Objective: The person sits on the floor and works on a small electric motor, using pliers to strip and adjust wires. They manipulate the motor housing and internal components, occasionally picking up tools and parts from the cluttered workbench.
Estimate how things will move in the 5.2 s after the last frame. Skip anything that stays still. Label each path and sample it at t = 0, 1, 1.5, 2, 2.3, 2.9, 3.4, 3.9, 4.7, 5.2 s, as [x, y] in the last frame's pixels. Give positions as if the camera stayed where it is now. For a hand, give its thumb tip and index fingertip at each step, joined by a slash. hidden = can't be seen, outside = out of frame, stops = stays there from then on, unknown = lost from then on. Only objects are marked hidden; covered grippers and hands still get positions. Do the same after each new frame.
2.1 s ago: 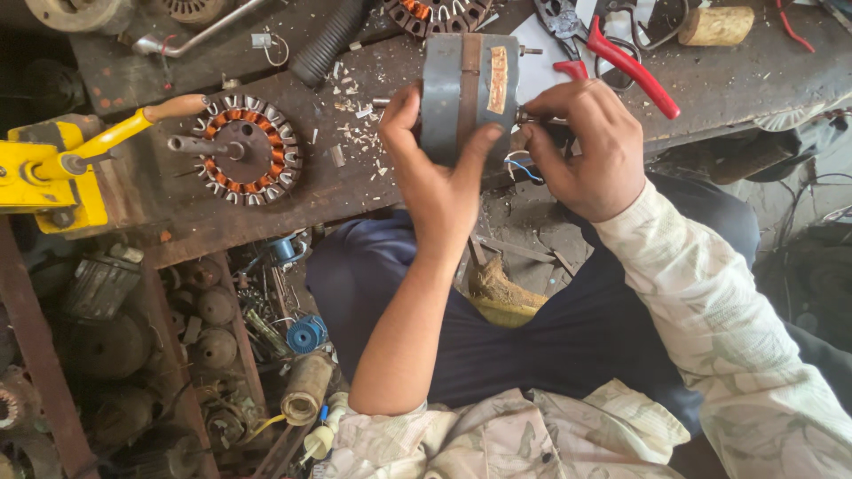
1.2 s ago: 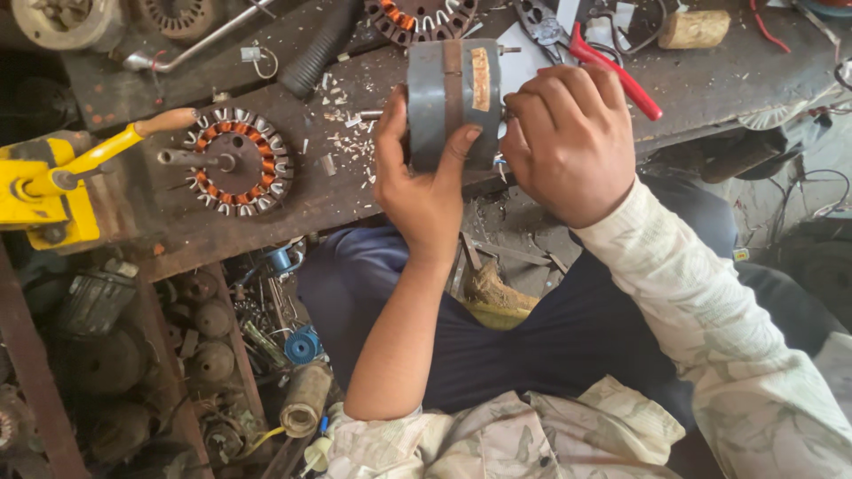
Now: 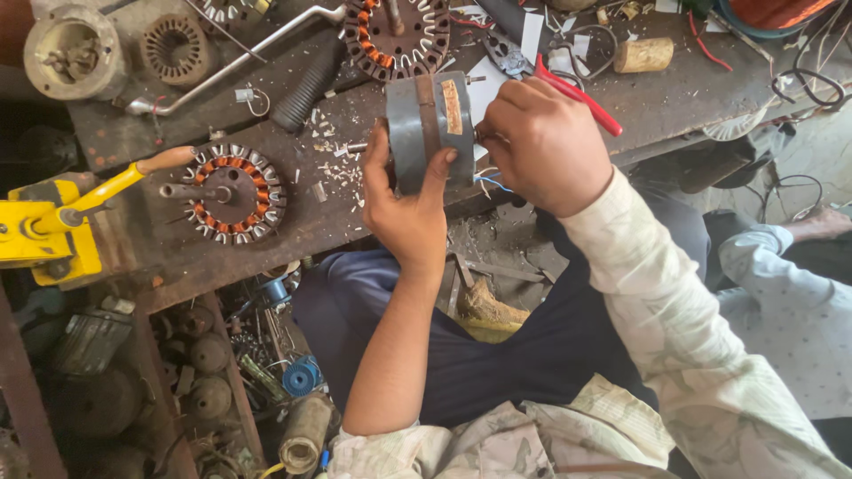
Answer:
gray electric motor: [430, 130] [438, 130] [444, 130] [444, 132] [446, 130] [457, 135] [442, 120] [449, 146] [437, 150] [437, 142]
left hand: [450, 151]/[386, 129] [452, 150]/[391, 125] [452, 150]/[395, 126] [396, 152]/[385, 138] [395, 156]/[388, 142] [413, 147]/[402, 142] [403, 136]/[392, 132] [401, 161]/[399, 161] [395, 170]/[391, 169] [417, 181]/[404, 187]
right hand: [489, 144]/[493, 132] [497, 142]/[497, 112] [507, 149]/[513, 112] [501, 150]/[503, 128] [501, 139]/[505, 126] [511, 140]/[509, 134] [507, 110]/[500, 102] [503, 142]/[507, 124] [496, 144]/[495, 133] [505, 150]/[494, 127]

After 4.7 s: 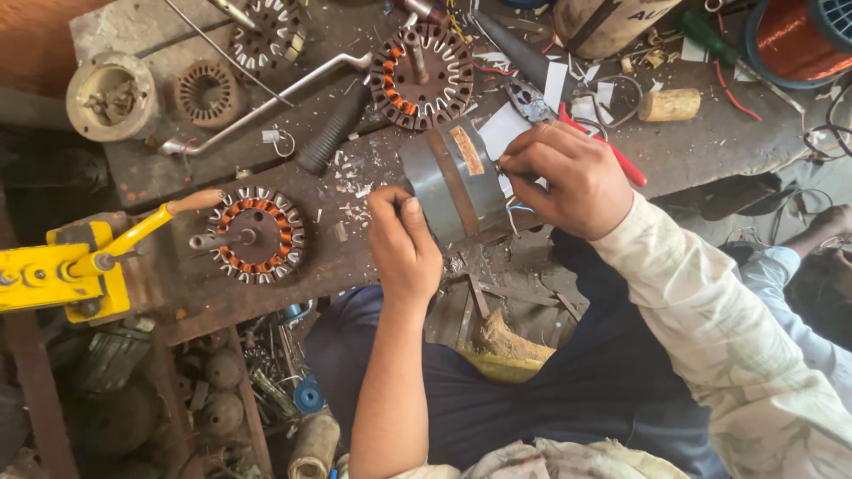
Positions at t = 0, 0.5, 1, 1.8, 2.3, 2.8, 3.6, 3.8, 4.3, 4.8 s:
gray electric motor: [453, 181] [453, 171] [476, 191] [448, 208] [476, 197] [464, 196] [435, 206] [440, 193] stops
left hand: [409, 199]/[405, 197] [431, 210]/[417, 214] [436, 216]/[424, 214] [399, 227]/[396, 226] unknown
right hand: [513, 177]/[512, 167] [522, 183]/[511, 160] [536, 200]/[527, 180] [516, 223]/[506, 201] [499, 225]/[506, 205] [491, 220]/[496, 206] [508, 216]/[500, 193] [504, 194]/[501, 181] [504, 192]/[498, 173] [502, 189]/[505, 177]

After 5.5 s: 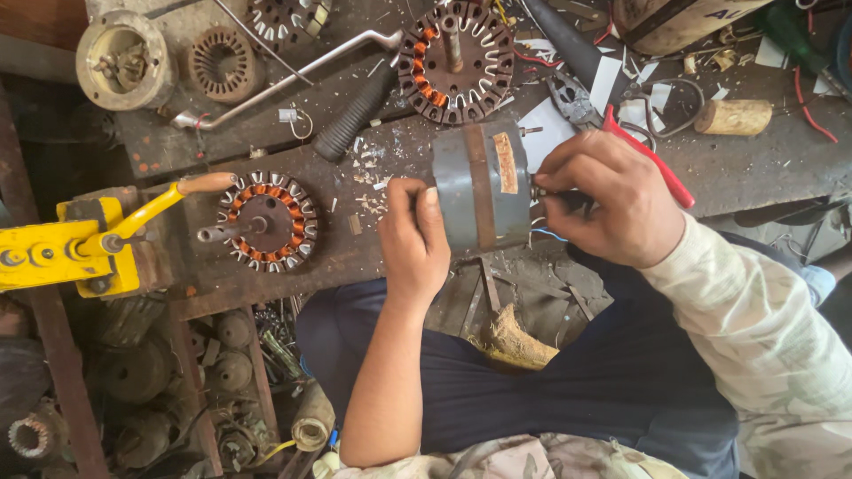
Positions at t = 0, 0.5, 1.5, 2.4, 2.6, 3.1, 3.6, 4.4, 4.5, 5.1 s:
left hand: [429, 191]/[426, 195] [453, 216]/[430, 186] [434, 200]/[422, 196] [436, 189]/[428, 208] [432, 204]/[422, 199] [429, 189]/[421, 202] [430, 190]/[428, 208] [437, 200]/[425, 198] stops

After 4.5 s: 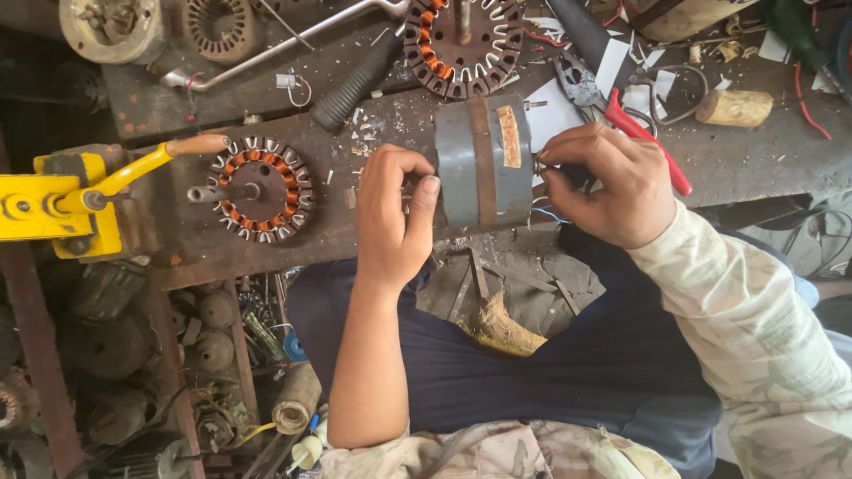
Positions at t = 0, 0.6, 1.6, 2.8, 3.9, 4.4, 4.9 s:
long thin metal bolt: hidden hidden hidden hidden hidden [407, 175] [403, 199]
left hand: [434, 175]/[426, 176] [436, 174]/[423, 171] [436, 175]/[424, 172] [435, 169]/[422, 173] [434, 162]/[423, 178] [388, 157]/[386, 175] [365, 175]/[371, 186]

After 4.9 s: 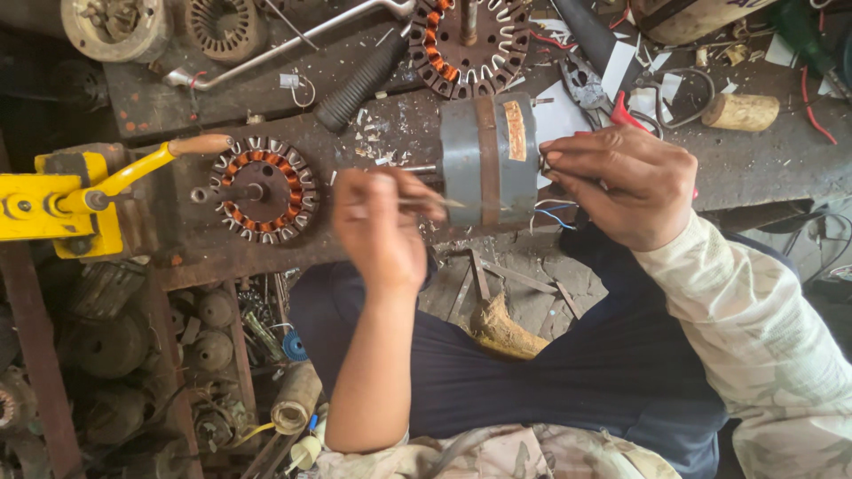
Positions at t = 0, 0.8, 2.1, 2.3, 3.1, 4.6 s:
gray electric motor: [489, 160] [492, 161] [492, 161] [492, 161] [492, 161] [480, 209]
long thin metal bolt: [410, 201] [477, 193] [479, 203] [486, 198] [503, 219] hidden
left hand: [373, 177]/[378, 187] [412, 188]/[412, 192] [444, 205]/[417, 201] [454, 200]/[424, 192] [474, 224]/[457, 206] [514, 227]/[463, 168]
right hand: [561, 172]/[561, 159] [553, 191]/[569, 178] [548, 194]/[541, 181] [549, 190]/[541, 174] [561, 215]/[575, 203] [547, 212]/[556, 202]

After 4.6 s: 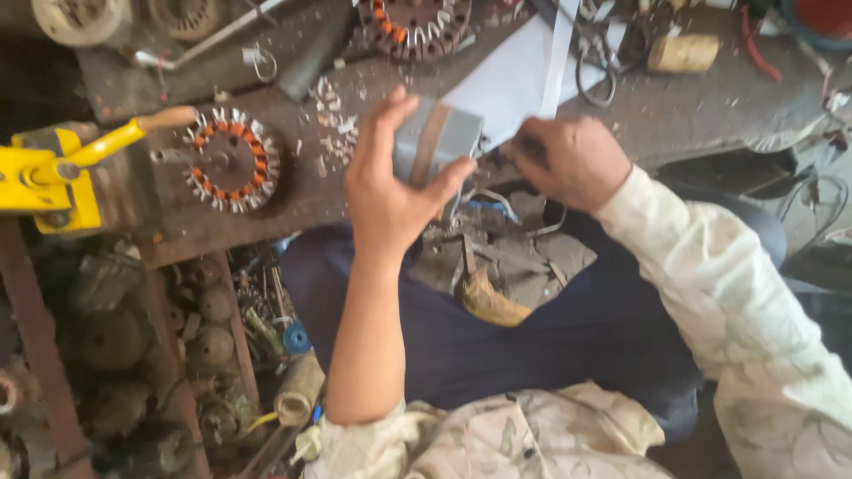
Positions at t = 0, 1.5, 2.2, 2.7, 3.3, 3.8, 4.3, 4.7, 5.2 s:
gray electric motor: [433, 149] [416, 171] [431, 155] [434, 154] [443, 155] [443, 140] [446, 141] [453, 144] [429, 159]
left hand: [471, 166]/[411, 108] [355, 142]/[354, 129] [361, 122]/[367, 109] [366, 113]/[362, 112] [466, 129]/[436, 99] [456, 120]/[432, 95] [457, 119]/[430, 101] [462, 120]/[437, 104] [430, 151]/[418, 128]
right hand: [514, 160]/[523, 151] [529, 194]/[522, 194] [543, 189]/[543, 180] [544, 190]/[543, 184] [563, 173]/[542, 174] [572, 176]/[533, 179] [570, 190]/[523, 177] [553, 186]/[542, 179] [551, 213]/[545, 191]

